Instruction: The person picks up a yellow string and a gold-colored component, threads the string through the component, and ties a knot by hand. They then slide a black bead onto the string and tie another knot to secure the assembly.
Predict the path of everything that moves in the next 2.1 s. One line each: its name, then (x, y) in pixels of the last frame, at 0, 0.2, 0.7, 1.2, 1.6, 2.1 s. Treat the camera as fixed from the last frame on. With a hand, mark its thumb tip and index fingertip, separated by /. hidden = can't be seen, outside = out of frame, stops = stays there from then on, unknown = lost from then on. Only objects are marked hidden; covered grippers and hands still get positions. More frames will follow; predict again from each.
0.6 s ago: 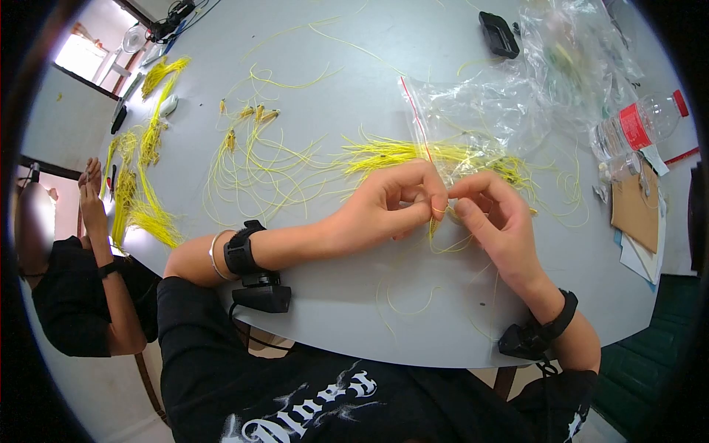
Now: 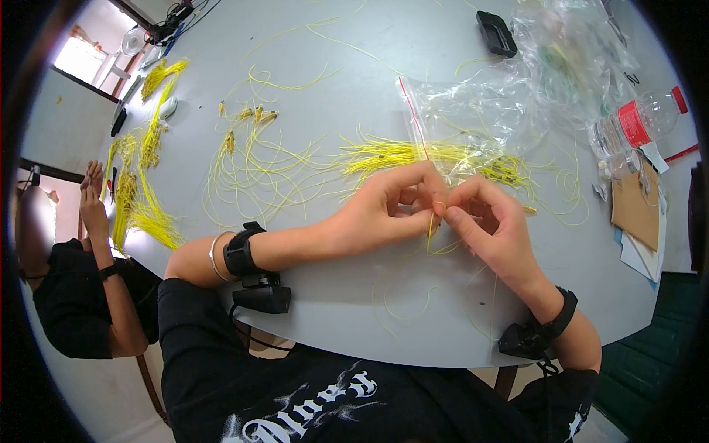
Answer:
yellow string with gold component: (441, 227) (439, 229) (452, 217) (454, 209) (456, 208) (456, 203)
left hand: (435, 219)/(435, 207) (431, 221)/(435, 215) (435, 212)/(447, 205) (437, 203)/(450, 196) (440, 215)/(447, 204) (424, 189)/(453, 158)
right hand: (447, 214)/(450, 208) (446, 218)/(452, 211) (460, 200)/(462, 197) (458, 206)/(469, 204) (453, 205)/(466, 193) (456, 202)/(462, 189)

